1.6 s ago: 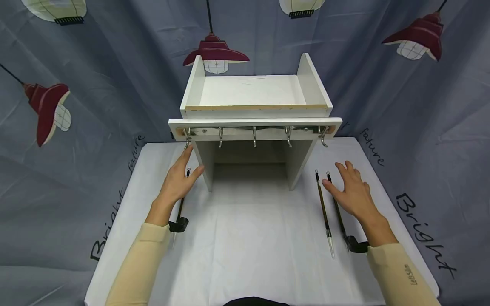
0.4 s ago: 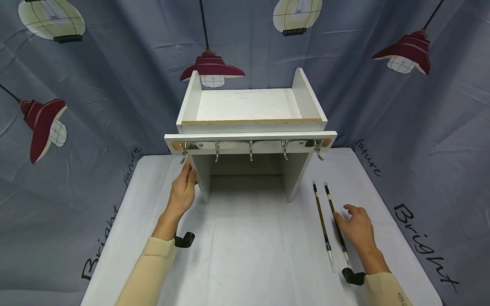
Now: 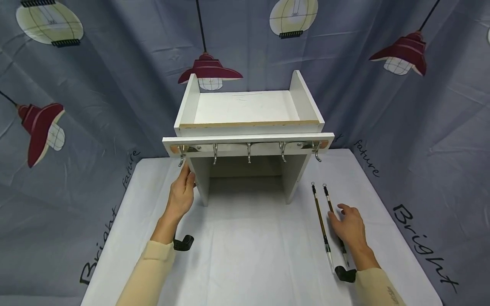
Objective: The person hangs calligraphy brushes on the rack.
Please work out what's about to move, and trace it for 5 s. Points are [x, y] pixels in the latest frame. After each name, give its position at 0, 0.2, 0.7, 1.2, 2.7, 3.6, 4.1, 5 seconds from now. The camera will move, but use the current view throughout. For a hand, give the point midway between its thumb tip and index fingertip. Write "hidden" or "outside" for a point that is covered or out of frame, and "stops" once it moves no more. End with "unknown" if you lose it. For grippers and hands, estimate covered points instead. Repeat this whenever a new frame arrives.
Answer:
dark brown calligraphy brush with white band: [336, 226] [336, 225] [336, 225] [336, 224] [345, 213] [309, 211] [295, 216] [289, 214]
right hand: [342, 211] [340, 210] [338, 210] [340, 211] [352, 197] [316, 201] [300, 204] [293, 204]

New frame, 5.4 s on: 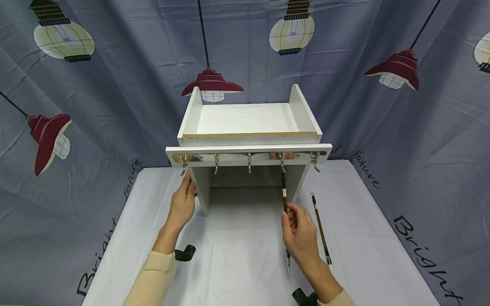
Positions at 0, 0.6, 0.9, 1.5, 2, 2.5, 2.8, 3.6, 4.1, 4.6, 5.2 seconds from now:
dark brown calligraphy brush with white band: [286, 218] [279, 200] [278, 196] stops
right hand: [291, 210] [283, 200] [282, 197] [288, 202] [313, 209] [329, 204] [327, 205] [325, 215] stops

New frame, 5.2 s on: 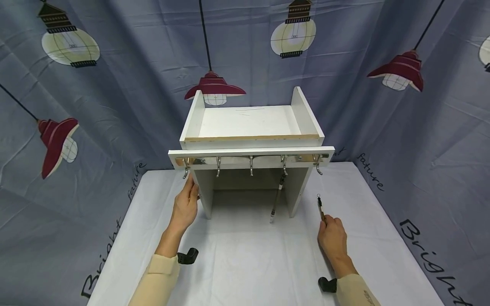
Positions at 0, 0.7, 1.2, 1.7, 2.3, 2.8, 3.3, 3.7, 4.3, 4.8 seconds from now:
golden brown calligraphy brush: [325, 236] [325, 232] [326, 226] [324, 222] [313, 222] [288, 224] [268, 227] [265, 227] [264, 224] [258, 215]
right hand: [330, 220] [330, 210] [333, 206] [332, 201] [320, 201] [292, 209] [270, 214] [265, 214] [265, 212] [262, 208]

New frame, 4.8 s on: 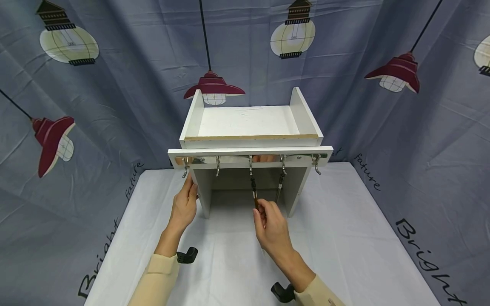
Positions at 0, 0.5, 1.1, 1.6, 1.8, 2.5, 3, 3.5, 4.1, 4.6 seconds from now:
golden brown calligraphy brush: [257, 214] [254, 203] [253, 200] stops
left hand: [201, 176] [201, 176] [201, 176] [199, 177] [200, 177] [200, 176] [200, 176] [200, 176] [200, 176] [194, 184]
right hand: [261, 207] [258, 200] [259, 197] [275, 209] [290, 208] [321, 193] [312, 185] [311, 183] stops

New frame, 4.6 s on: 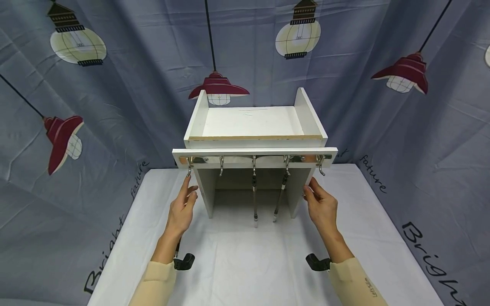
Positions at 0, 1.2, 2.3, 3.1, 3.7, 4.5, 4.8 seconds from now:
dark reddish calligraphy brush: [181, 235] [181, 235] [183, 231] [183, 231] [182, 229] [176, 219] [176, 214]
left hand: [198, 184] [189, 204] [191, 213] [192, 217] [188, 211] [175, 199] [176, 198]

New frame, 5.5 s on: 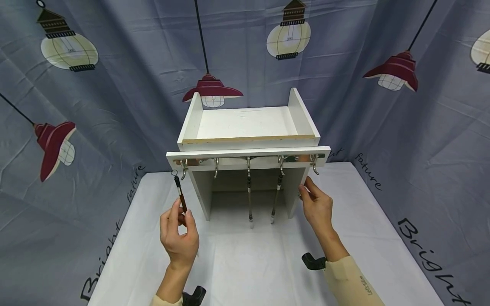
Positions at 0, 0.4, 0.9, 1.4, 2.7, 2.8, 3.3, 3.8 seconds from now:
dark reddish calligraphy brush: [186, 218] [204, 221] [214, 219] [216, 217] [220, 203] stops
left hand: [190, 206] [209, 209] [220, 212] [223, 212] [227, 201] stops

